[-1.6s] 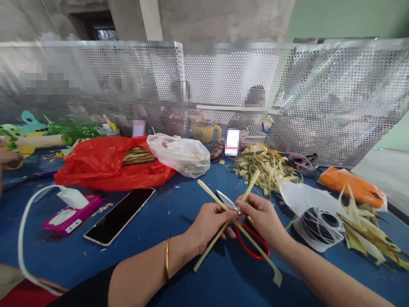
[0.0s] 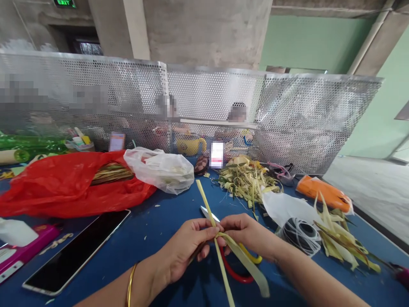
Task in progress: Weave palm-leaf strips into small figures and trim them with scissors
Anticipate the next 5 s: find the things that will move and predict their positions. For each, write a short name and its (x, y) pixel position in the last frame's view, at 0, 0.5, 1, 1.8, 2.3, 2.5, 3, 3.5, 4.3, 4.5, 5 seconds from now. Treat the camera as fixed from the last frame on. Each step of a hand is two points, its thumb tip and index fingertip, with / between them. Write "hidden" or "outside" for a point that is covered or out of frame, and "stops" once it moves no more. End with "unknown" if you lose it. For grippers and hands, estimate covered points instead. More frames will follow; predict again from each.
woven palm-leaf strip figure: (217, 233) (223, 260) (210, 235) (212, 235) (213, 225) (208, 219) (212, 224) (217, 230) (213, 225) (213, 226) (215, 226)
left hand: (223, 226)/(223, 230) (233, 257)/(230, 270) (218, 225)/(218, 237) (217, 223)/(220, 229) (217, 227)/(221, 222) (216, 219)/(215, 217) (220, 228)/(218, 225) (226, 236)/(227, 226) (221, 226)/(211, 222) (220, 230)/(211, 226) (218, 232)/(214, 227)
right hand: (219, 234)/(216, 234) (218, 220)/(216, 224) (210, 258)/(207, 263) (205, 263)/(201, 265) (219, 221)/(221, 225) (218, 220)/(222, 231) (221, 225)/(216, 232) (225, 220)/(229, 233) (229, 208)/(228, 215) (224, 213)/(229, 223) (222, 223)/(228, 237)

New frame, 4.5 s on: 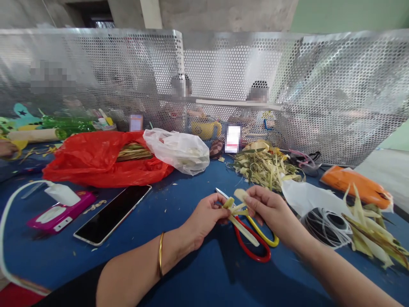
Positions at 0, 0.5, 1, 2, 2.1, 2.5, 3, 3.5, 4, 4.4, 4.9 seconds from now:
woven palm-leaf strip figure: (230, 207) (232, 208) (234, 211) (240, 228) (244, 229) (246, 231) (231, 207) stops
left hand: (237, 212)/(228, 207) (235, 214)/(230, 209) (237, 218)/(233, 211) (242, 238)/(245, 237) (245, 242)/(247, 243) (251, 239)/(249, 248) (238, 209)/(236, 217) (237, 203)/(232, 213) (237, 206)/(232, 210) (240, 209)/(235, 214) (236, 207)/(235, 211)
right hand: (243, 196)/(247, 206) (239, 206)/(244, 219) (237, 208)/(237, 207) (233, 216)/(242, 221) (236, 207)/(245, 215) (243, 194)/(243, 203) (240, 207)/(239, 210) (236, 212)/(240, 217) (241, 222)/(246, 232) (227, 231)/(224, 228) (225, 247)/(222, 244)

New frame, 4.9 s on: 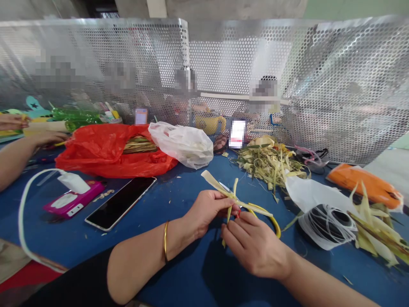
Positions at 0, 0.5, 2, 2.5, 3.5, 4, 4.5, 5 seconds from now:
woven palm-leaf strip figure: (233, 198) (228, 194) (235, 214) (242, 228) (233, 201) (235, 202) (230, 192) (228, 199)
left hand: (239, 201)/(238, 204) (234, 192)/(233, 197) (246, 213)/(239, 223) (251, 233)/(243, 244) (237, 191)/(237, 206) (245, 209)/(242, 204) (233, 190)/(234, 194) (236, 199)/(231, 200)
right hand: (228, 238)/(225, 235) (232, 219)/(228, 204) (246, 194)/(252, 204) (241, 197)/(249, 210) (247, 208)/(237, 204) (231, 235)/(233, 246) (241, 203)/(244, 203) (248, 215)/(245, 226)

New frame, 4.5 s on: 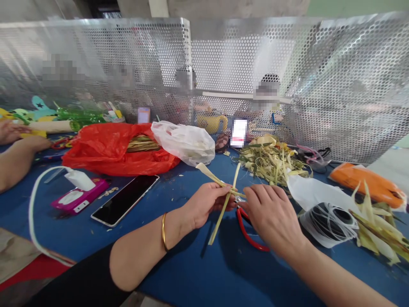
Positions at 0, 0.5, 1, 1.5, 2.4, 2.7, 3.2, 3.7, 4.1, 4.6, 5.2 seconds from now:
woven palm-leaf strip figure: (231, 190) (229, 197) (236, 193) (244, 199) (236, 197) (234, 199) (245, 237) (233, 205) (235, 199) (234, 198) (229, 192)
left hand: (234, 188)/(236, 192) (238, 197)/(233, 198) (237, 187)/(240, 194) (237, 191)/(243, 192) (241, 198)/(243, 197) (239, 198)/(240, 198) (259, 233)/(252, 246) (237, 199)/(241, 208) (237, 201)/(240, 200) (244, 205)/(245, 203) (233, 195)/(233, 193)
right hand: (242, 201)/(245, 201) (250, 213)/(246, 223) (251, 196)/(252, 204) (261, 192)/(252, 199) (240, 201)/(239, 208) (239, 205)/(238, 215) (236, 200)/(241, 208) (239, 217)/(237, 225) (239, 212)/(234, 210) (240, 207)/(236, 208) (246, 200)/(238, 189)

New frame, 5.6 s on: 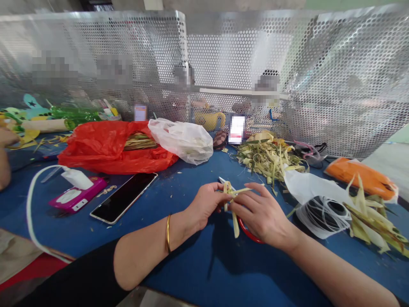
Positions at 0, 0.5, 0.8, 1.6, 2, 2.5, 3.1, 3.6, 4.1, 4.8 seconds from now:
woven palm-leaf strip figure: (229, 191) (236, 195) (229, 188) (234, 192) (238, 202) (243, 212) (243, 218) (233, 199) (234, 196) (233, 192)
left hand: (237, 196)/(232, 192) (247, 202)/(243, 197) (236, 190)/(233, 187) (239, 196)/(239, 193) (240, 206)/(243, 204) (248, 220)/(249, 224) (248, 227)/(232, 231) (244, 202)/(236, 209) (243, 200)/(235, 208) (243, 196)/(239, 197)
right hand: (238, 206)/(229, 209) (240, 192)/(246, 201) (246, 195)/(242, 193) (240, 195)/(244, 204) (239, 195)/(241, 191) (246, 183)/(253, 196) (244, 187)/(249, 196) (245, 194)/(247, 203) (244, 197)/(238, 200) (228, 227)/(229, 232)

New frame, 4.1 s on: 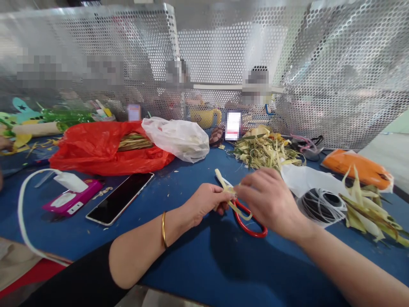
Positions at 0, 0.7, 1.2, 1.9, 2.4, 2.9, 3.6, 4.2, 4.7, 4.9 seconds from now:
woven palm-leaf strip figure: (230, 193) (230, 189) (228, 186) (227, 190) (231, 198) (234, 207) (241, 225) (228, 189) (226, 186) (226, 184)
left hand: (239, 196)/(232, 205) (239, 192)/(236, 193) (235, 184)/(231, 189) (236, 190)/(230, 192) (243, 198)/(237, 207) (244, 199)/(240, 216) (251, 225)/(251, 238) (236, 182)/(235, 192) (235, 186)/(233, 191) (231, 180)/(233, 186)
right hand: (240, 193)/(235, 196) (224, 223)/(227, 228) (234, 192)/(237, 190) (237, 203)/(249, 219) (242, 177)/(243, 191) (248, 174)/(250, 170) (234, 190)/(241, 200) (235, 197)/(243, 208) (238, 193)/(242, 207) (243, 189)/(239, 187)

